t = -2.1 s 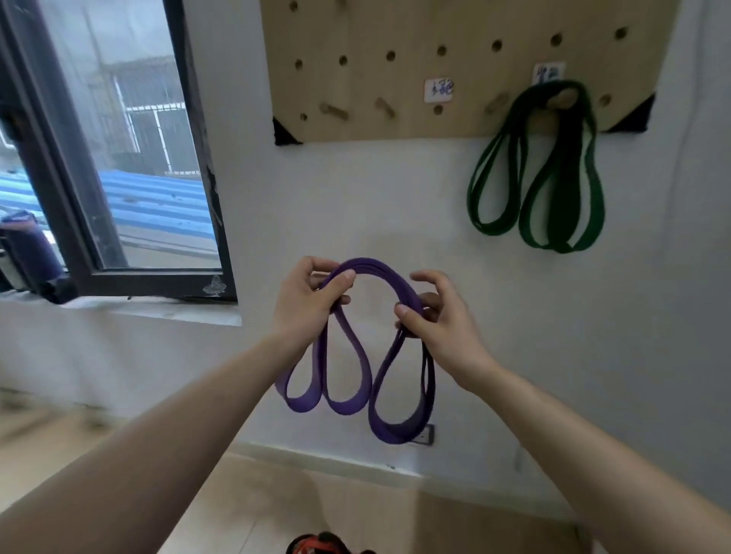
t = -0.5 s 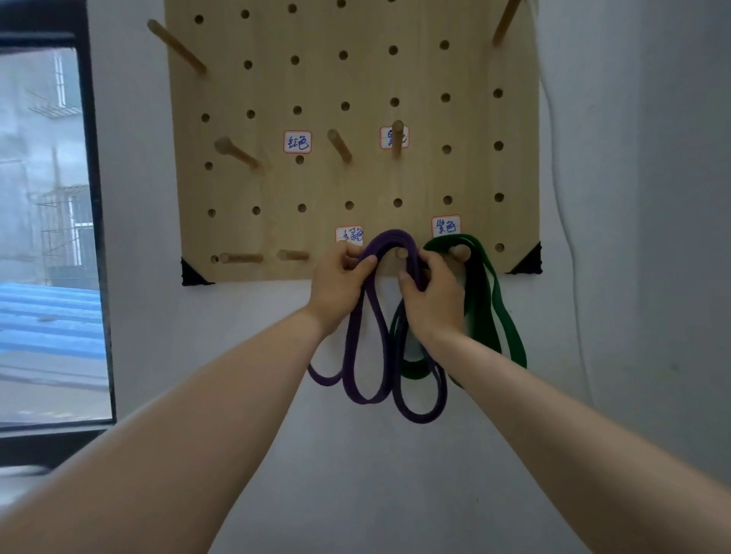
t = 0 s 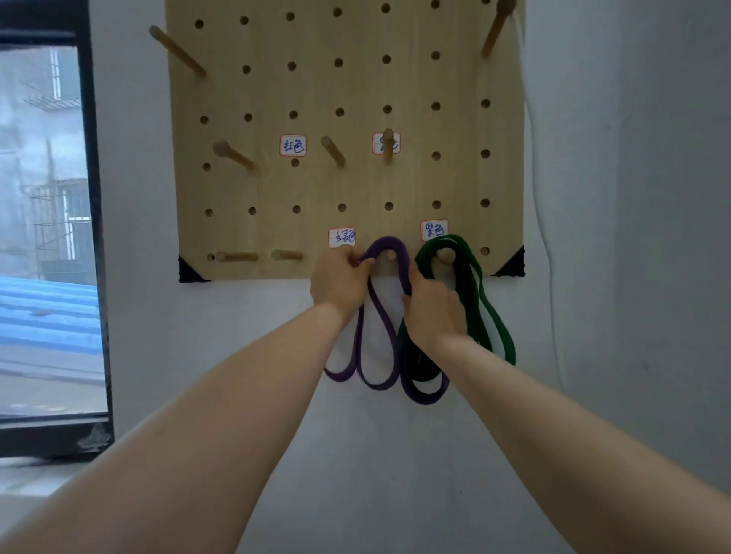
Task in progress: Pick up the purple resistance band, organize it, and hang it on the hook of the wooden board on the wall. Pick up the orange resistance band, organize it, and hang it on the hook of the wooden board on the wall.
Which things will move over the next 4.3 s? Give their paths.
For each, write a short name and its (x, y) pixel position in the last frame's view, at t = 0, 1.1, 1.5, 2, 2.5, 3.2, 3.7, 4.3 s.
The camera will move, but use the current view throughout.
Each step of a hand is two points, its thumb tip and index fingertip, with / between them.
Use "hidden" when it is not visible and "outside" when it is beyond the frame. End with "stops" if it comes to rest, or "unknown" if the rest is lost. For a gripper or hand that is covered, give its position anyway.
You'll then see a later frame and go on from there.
purple resistance band: (388, 243) (383, 414) stops
left hand: (369, 257)/(368, 263) outside outside outside outside outside outside outside
right hand: (406, 290)/(412, 253) outside outside outside outside outside (362, 498)/(362, 517) outside

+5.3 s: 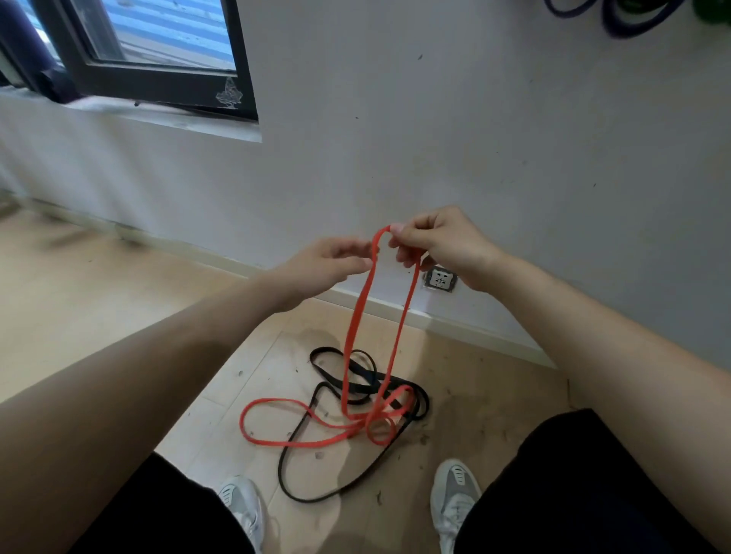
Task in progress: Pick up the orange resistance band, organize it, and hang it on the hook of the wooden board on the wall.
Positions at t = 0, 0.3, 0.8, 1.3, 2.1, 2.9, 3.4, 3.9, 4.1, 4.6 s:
orange resistance band: (349, 343) (359, 355) (404, 367) (313, 365) (351, 347) (378, 314) (350, 296) (330, 301) (329, 315) (358, 288)
left hand: (370, 262)/(380, 256) (367, 250)/(372, 244) (335, 213)/(343, 234) (340, 213)/(349, 229) (367, 206)/(377, 238) (403, 285)/(408, 286) (358, 229)/(363, 226) (352, 224)/(362, 222) (359, 230)/(368, 224) (376, 273)/(376, 277)
right hand: (391, 228)/(395, 248) (404, 230)/(411, 256) (384, 241)/(384, 252) (378, 213)/(380, 211) (410, 212)/(400, 228) (431, 175)/(426, 174) (494, 195)/(486, 184) (395, 240)/(397, 203) (367, 246)/(367, 247) (422, 166)/(415, 174)

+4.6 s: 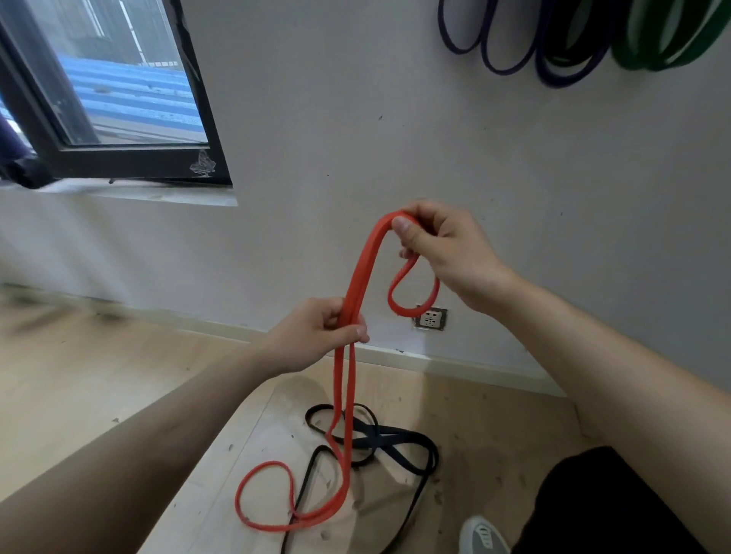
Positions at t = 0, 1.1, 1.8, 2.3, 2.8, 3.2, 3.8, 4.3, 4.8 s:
orange resistance band: (346, 348) (325, 243) (323, 332) (362, 285) (324, 223) (358, 244) (385, 228) (378, 236) (375, 223)
left hand: (362, 328)/(364, 331) (319, 250)/(325, 244) (350, 289)/(353, 280) (353, 309)/(356, 307) (308, 232)/(317, 219) (339, 250)/(351, 235) (343, 294)/(349, 285) (342, 267)/(346, 255) (342, 287)/(349, 274)
right hand: (395, 220)/(388, 228) (440, 307)/(436, 297) (363, 264)/(358, 266) (452, 190)/(442, 201) (417, 297)/(418, 296) (370, 280)/(364, 271) (431, 195)/(425, 207) (406, 270)/(403, 267) (387, 239)/(384, 231)

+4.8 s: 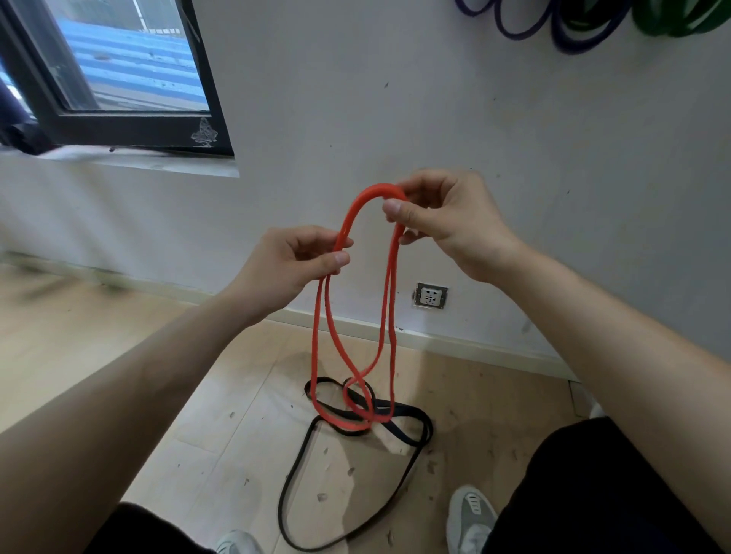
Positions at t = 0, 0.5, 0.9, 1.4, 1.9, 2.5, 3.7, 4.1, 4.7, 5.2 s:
orange resistance band: (377, 191) (390, 187) (376, 286) (388, 280) (346, 259) (354, 283) (361, 267) (375, 266) (403, 159) outside
left hand: (342, 255)/(349, 243) (363, 262)/(368, 249) (407, 289)/(403, 274) (388, 338)/(383, 336) (343, 270)/(345, 271) (366, 252)/(366, 247) (334, 192)/(335, 192) (337, 219)/(343, 221) (364, 38)/(384, 65) outside
right hand: (388, 206)/(386, 199) (400, 194)/(397, 192) (404, 183)/(397, 179) (470, 140)/(465, 142) (497, 265)/(491, 261) (359, 271)/(353, 261) (322, 278)/(332, 266) (339, 262)/(342, 262) (366, 73)/(368, 83) outside

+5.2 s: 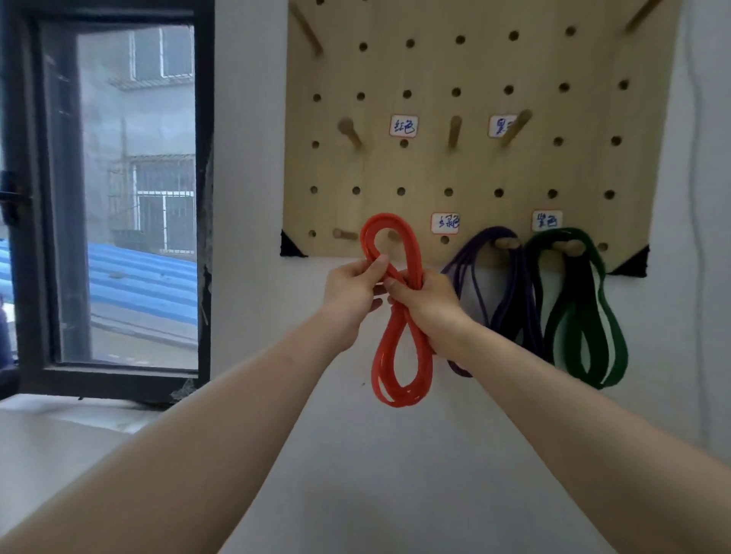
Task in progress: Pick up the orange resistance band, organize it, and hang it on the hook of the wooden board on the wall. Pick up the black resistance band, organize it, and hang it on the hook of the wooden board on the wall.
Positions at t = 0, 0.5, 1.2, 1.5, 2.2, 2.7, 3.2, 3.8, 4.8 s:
orange resistance band: (402, 306) (401, 293) (420, 296) (389, 488) stops
left hand: (384, 257)/(393, 271) (390, 253)/(390, 272) (366, 285)/(353, 276) (353, 376)/(356, 375) outside outside outside outside (237, 517)/(234, 524)
right hand: (388, 277)/(385, 283) (399, 271)/(394, 283) (413, 304)/(415, 297) (425, 380)/(421, 355) outside outside outside outside outside

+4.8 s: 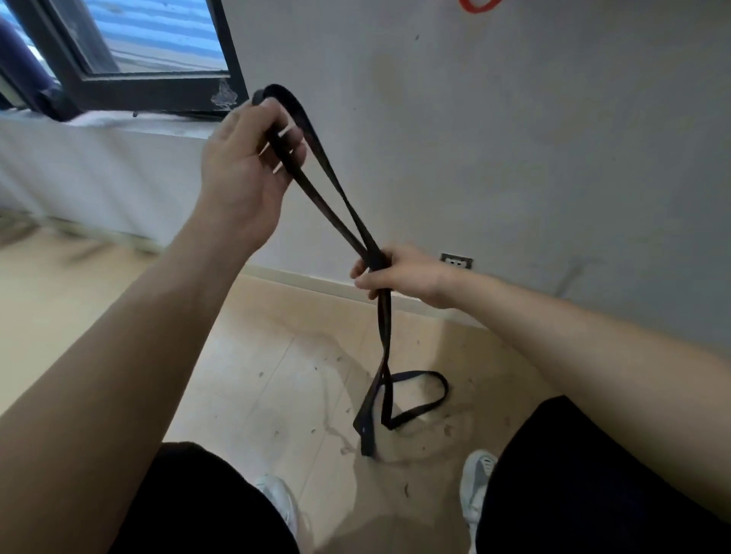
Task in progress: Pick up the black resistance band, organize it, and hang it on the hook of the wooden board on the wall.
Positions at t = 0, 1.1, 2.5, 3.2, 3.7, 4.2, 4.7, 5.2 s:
black resistance band: (384, 297) (422, 308) (378, 274) (347, 330) (401, 266) (326, 322) (336, 313) (392, 290)
left hand: (281, 111)/(279, 116) (285, 216)/(302, 227) (359, 283)/(361, 291) (335, 191)/(345, 194) (248, 142)/(258, 147) (290, 185)/(302, 191) (305, 177)/(314, 171) (266, 180)/(272, 176)
right hand: (358, 285)/(356, 281) (407, 248)/(401, 265) (386, 269)/(384, 302) (327, 295)/(320, 294) (355, 226)/(358, 222) (376, 248)/(366, 264) (337, 277)/(323, 288) (357, 263)/(357, 260)

